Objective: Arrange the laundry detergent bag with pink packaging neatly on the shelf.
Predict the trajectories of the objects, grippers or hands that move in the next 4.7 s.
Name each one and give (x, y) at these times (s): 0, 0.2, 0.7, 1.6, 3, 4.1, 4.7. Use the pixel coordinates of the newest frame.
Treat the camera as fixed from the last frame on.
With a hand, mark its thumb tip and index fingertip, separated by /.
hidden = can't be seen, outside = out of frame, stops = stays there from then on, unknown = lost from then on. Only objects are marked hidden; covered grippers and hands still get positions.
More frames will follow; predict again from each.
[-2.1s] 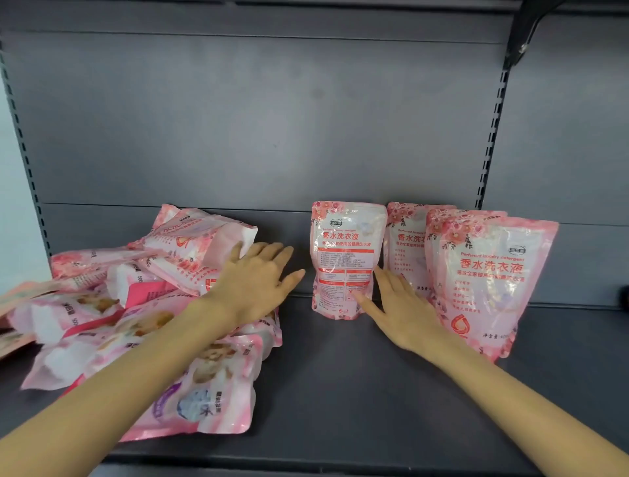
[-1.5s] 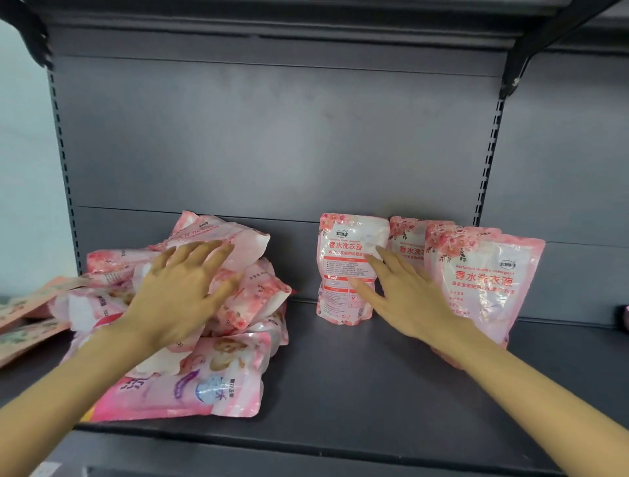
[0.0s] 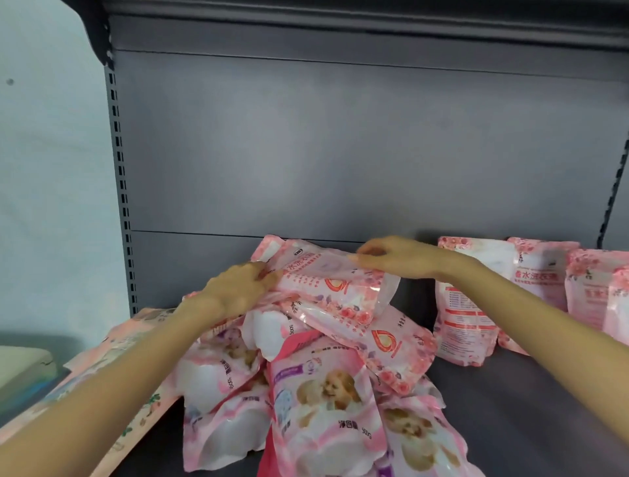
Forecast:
pink floral detergent pouch: (329, 278) (329, 280) (329, 283) (385, 287) (501, 315) (583, 330) (575, 322)
left hand: (281, 269)/(273, 272) (280, 265)/(265, 276) (284, 265)/(274, 258) (320, 233)/(326, 229) (455, 241)/(458, 236) (532, 266)/(520, 258) (487, 283)/(484, 278)
right hand: (348, 258)/(353, 260) (332, 265)/(343, 255) (336, 261)/(339, 254) (380, 241)/(379, 246) (542, 235)/(541, 235) (622, 265)/outside (594, 299)/outside

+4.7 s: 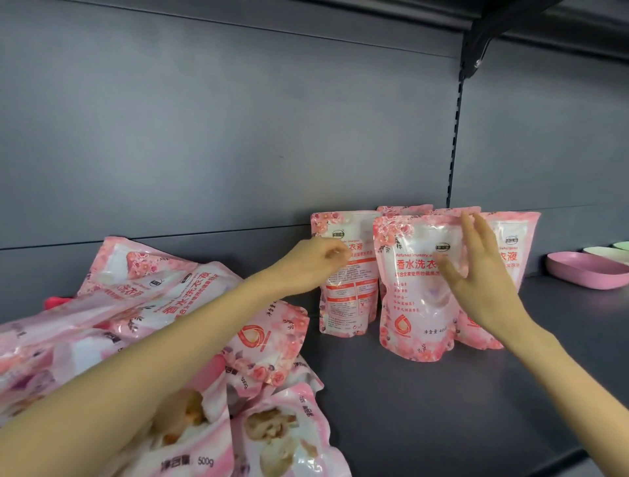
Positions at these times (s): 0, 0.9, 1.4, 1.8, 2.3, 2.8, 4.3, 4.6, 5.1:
pink floral detergent pouch: (231, 320) (231, 320) (231, 320) (233, 324) (239, 318) (244, 293) (369, 282) (363, 298) (360, 298)
left hand: (351, 254)/(352, 249) (183, 304)/(199, 276) (142, 339)/(160, 295) (141, 336)/(152, 289) (152, 309)/(146, 281) (172, 277)/(175, 262) (331, 223)/(324, 216) (333, 240)/(328, 238) (320, 238)/(325, 238)
right hand: (435, 254)/(461, 209) (292, 293)/(296, 254) (210, 281)/(215, 272) (192, 277)/(204, 279) (206, 269)/(213, 260) (242, 245)/(250, 235) (395, 231)/(407, 226) (390, 255)/(418, 257) (384, 252)/(408, 252)

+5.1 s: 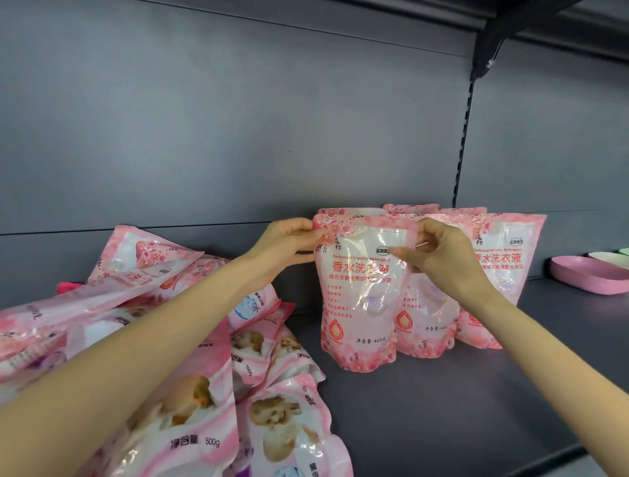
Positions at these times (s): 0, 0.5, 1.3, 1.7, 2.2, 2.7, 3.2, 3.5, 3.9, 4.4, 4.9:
pink floral detergent pouch: (88, 304) (88, 304) (88, 304) (88, 304) (101, 302) (89, 297) (45, 284) (22, 277) outside (72, 275) (234, 226)
left hand: (326, 234)/(331, 234) (275, 252)/(277, 236) outside/(4, 289) outside/(33, 268) (152, 255)/(165, 238) (114, 245)/(120, 242) (75, 201)/(81, 200) (30, 173)/(33, 177) outside outside/(44, 207) (174, 176)/(187, 182)
right hand: (389, 249)/(413, 250) (391, 270)/(417, 212) (179, 293)/(193, 239) (173, 254)/(195, 226) (179, 268)/(181, 263) (158, 241)/(147, 237) (101, 196)/(95, 192) (100, 194)/(95, 185) (66, 216)/(68, 211) (123, 195)/(128, 196) (279, 160)/(276, 160)

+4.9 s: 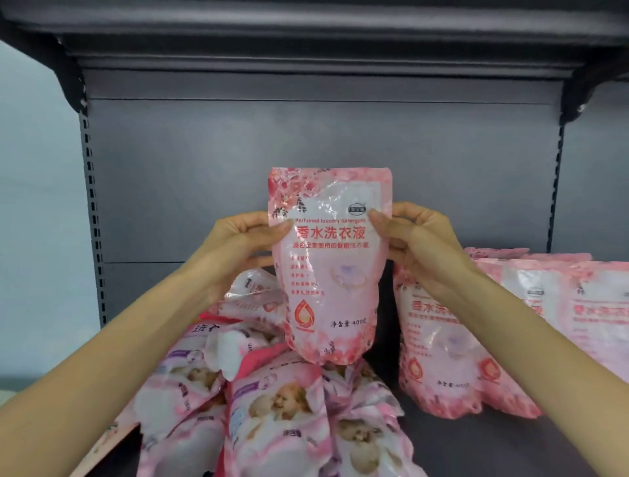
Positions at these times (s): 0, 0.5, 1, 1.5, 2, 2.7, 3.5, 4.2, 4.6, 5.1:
pink floral detergent pouch: (331, 264) (386, 288) (428, 313) (500, 347) (517, 354) (512, 341) stops
pink floral detergent pouch: (254, 293) (254, 293) (254, 293) (254, 293) (254, 293) (254, 293) (254, 293) (238, 298) (244, 300) (236, 297)
left hand: (292, 226)/(297, 229) (349, 249)/(351, 252) (390, 272)/(393, 271) (460, 317)/(446, 326) (481, 319)/(486, 315) (364, 363)/(349, 309) (219, 327)/(213, 287) (207, 320)/(219, 298) (221, 314)/(238, 301) (221, 287)/(224, 290)
right hand: (367, 213)/(365, 213) (422, 237)/(418, 239) (464, 264)/(459, 258) (533, 302)/(556, 311) (560, 317)/(558, 302) (460, 352)/(445, 311) (318, 314)/(324, 277) (235, 301)/(245, 288) (226, 315)/(233, 298) (238, 296)/(235, 292)

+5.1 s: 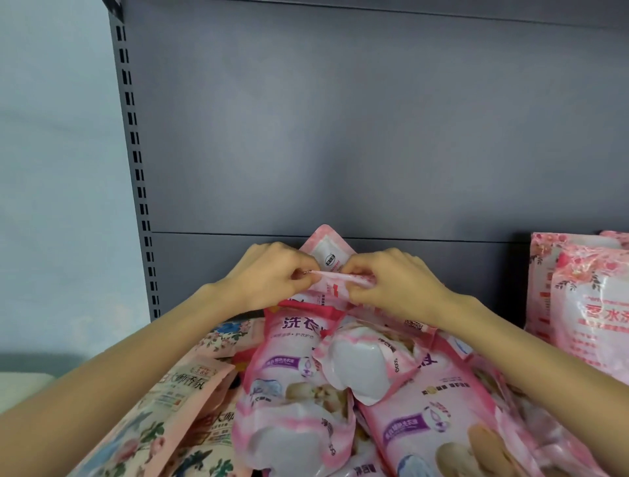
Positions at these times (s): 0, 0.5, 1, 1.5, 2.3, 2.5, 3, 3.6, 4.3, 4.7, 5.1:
pink floral detergent pouch: (336, 285) (357, 289) (387, 285) (406, 250) (434, 247) (440, 249) (451, 247) (485, 256) (612, 309) outside outside
left hand: (318, 272)/(317, 276) (318, 287)/(321, 271) (320, 248)/(324, 248) (386, 190)/(378, 197) (440, 168)/(432, 168) (417, 177)/(409, 157) (422, 192)/(424, 179) (461, 177)/(460, 170) (604, 199)/(585, 200) outside outside
right hand: (347, 287)/(338, 280) (357, 266)/(352, 271) (379, 254)/(376, 260) (431, 243)/(416, 235) (443, 214)/(467, 185) (456, 218)/(463, 194) (489, 199)/(489, 181) (542, 206)/(541, 186) outside outside outside

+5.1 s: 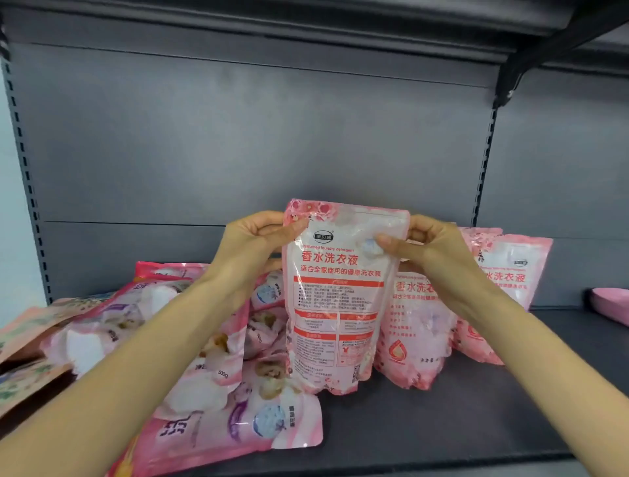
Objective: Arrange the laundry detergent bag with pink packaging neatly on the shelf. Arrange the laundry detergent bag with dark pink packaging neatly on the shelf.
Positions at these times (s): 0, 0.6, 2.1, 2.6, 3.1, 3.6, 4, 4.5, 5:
pink floral detergent pouch: (339, 295) (431, 324) (441, 327) (441, 327) (441, 327) hidden hidden hidden hidden
dark pink baby-print detergent pouch: (167, 295) (167, 295) (167, 295) (167, 295) (167, 295) (167, 295) (167, 295) (192, 293) (186, 288)
left hand: (307, 224)/(309, 222) (396, 265)/(382, 267) (272, 304)/(277, 257) (151, 316)/(159, 266) (123, 286)/(135, 267) (146, 257)/(156, 240) (215, 265)/(226, 252) (236, 273)/(247, 259) (231, 269)/(240, 260)
right hand: (376, 237)/(376, 224) (465, 265)/(450, 252) (311, 287)/(303, 221) (264, 303)/(274, 258) (244, 282)/(260, 257) (233, 264)/(257, 247) (240, 273)/(272, 256) (247, 282)/(261, 271) (243, 273)/(244, 254)

